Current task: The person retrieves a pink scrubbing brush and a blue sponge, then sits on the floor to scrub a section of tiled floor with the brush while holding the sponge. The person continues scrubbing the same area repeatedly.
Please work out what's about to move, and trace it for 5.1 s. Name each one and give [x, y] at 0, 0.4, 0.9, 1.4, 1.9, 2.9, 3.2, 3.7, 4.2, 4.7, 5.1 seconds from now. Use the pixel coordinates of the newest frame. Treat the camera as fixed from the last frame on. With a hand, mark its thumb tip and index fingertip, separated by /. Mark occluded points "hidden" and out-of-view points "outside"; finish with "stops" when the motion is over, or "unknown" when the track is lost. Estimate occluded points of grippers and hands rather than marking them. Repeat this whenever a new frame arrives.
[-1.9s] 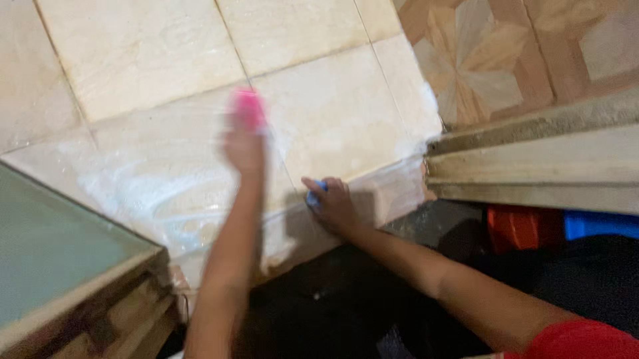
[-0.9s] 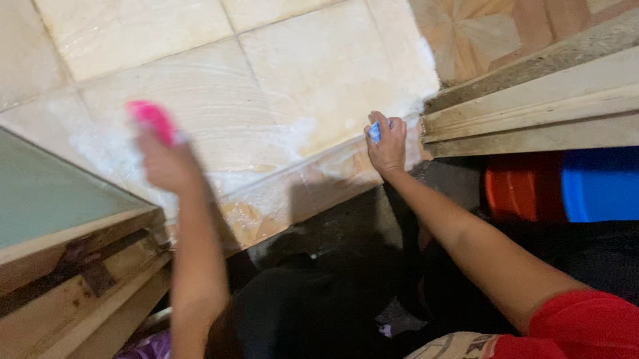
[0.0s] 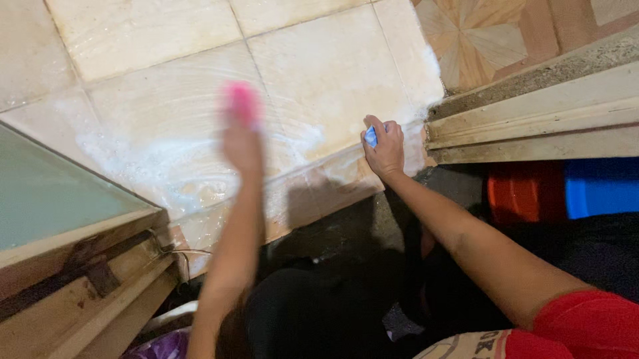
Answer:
pink scrubbing brush: [242, 107] [164, 87] [296, 99] [299, 95] [105, 104] [316, 130] [112, 120] [230, 102] [309, 129] [119, 95] [318, 77]
left hand: [243, 125]/[234, 102] [180, 112]/[160, 97] [290, 110]/[287, 87] [286, 109]/[295, 80] [146, 118]/[116, 106] [292, 142]/[301, 115] [148, 133]/[117, 125] [237, 125]/[215, 102] [295, 146]/[307, 117] [148, 118]/[110, 98] [301, 96]/[320, 65]

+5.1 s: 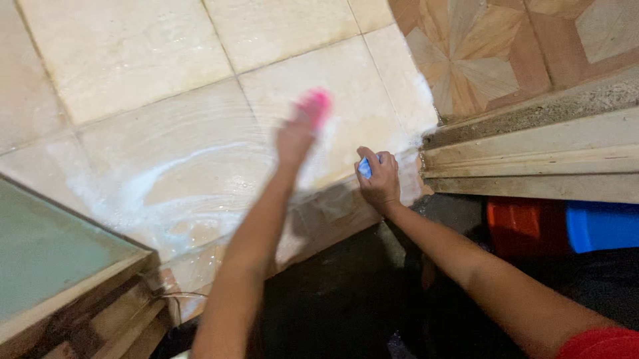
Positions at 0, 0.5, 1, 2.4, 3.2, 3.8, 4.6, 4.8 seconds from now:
pink scrubbing brush: [315, 111] [107, 114] [170, 145] [228, 160] [272, 182] [371, 108] [385, 83] [249, 131]
blue sponge: [366, 168] [368, 169] [365, 170] [365, 170] [307, 228] stops
left hand: [299, 129]/[317, 99] [122, 121]/[86, 107] [183, 170]/[156, 154] [232, 175]/[213, 155] [272, 209]/[237, 150] [223, 199]/[139, 180] [226, 197]/[142, 176] [227, 197]/[145, 175]
right hand: [357, 166]/[360, 148] [357, 167]/[361, 150] [356, 171]/[360, 156] [356, 172]/[362, 156] [261, 225]/[248, 183] [363, 123]/[385, 101] [379, 93]/[386, 102] [255, 146]/[261, 140]

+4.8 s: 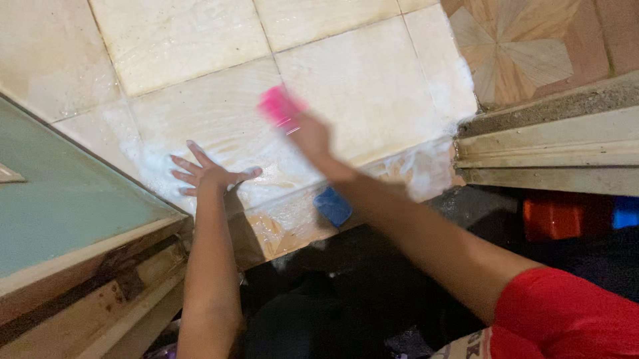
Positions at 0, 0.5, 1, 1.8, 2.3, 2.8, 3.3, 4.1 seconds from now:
pink scrubbing brush: [283, 111] [429, 48] [224, 127] [370, 96] [387, 110] [268, 164] [436, 97] [434, 79]
left hand: [258, 171]/[187, 145] [258, 170]/[186, 145] [259, 171]/[187, 143] [257, 170]/[184, 143] [250, 187]/[187, 148] stops
right hand: [287, 125]/[293, 120] [420, 63]/[431, 67] [239, 145]/[241, 138] [367, 110]/[375, 110] [389, 127]/[401, 111] [279, 183]/[283, 163] [420, 111]/[445, 105] [417, 94]/[440, 87]

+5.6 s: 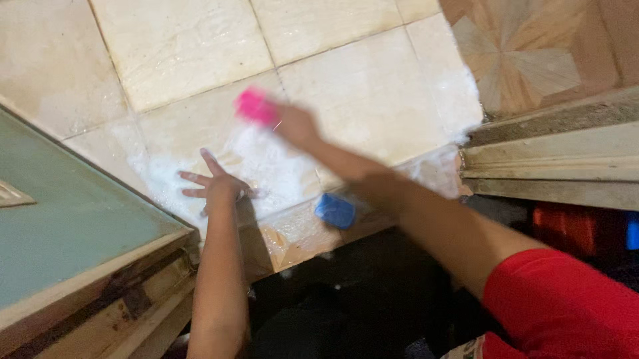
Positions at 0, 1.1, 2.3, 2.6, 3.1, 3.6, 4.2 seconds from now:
pink scrubbing brush: [260, 110] [450, 59] [349, 164] [431, 144] [338, 197] [288, 231] [437, 172]
blue sponge: [335, 210] [335, 210] [344, 192] [321, 187] [226, 173] [209, 178] [192, 178]
left hand: [256, 189]/[199, 152] [258, 191]/[195, 155] [354, 206]/[356, 189] [334, 206]/[326, 179] [222, 161]/[229, 164] [218, 172]/[213, 175] [211, 178]/[179, 173]
right hand: [264, 120]/[256, 105] [441, 74]/[475, 45] [346, 173]/[357, 151] [419, 155]/[442, 152] [374, 195]/[393, 182] [297, 249]/[295, 230] [421, 187]/[447, 179]

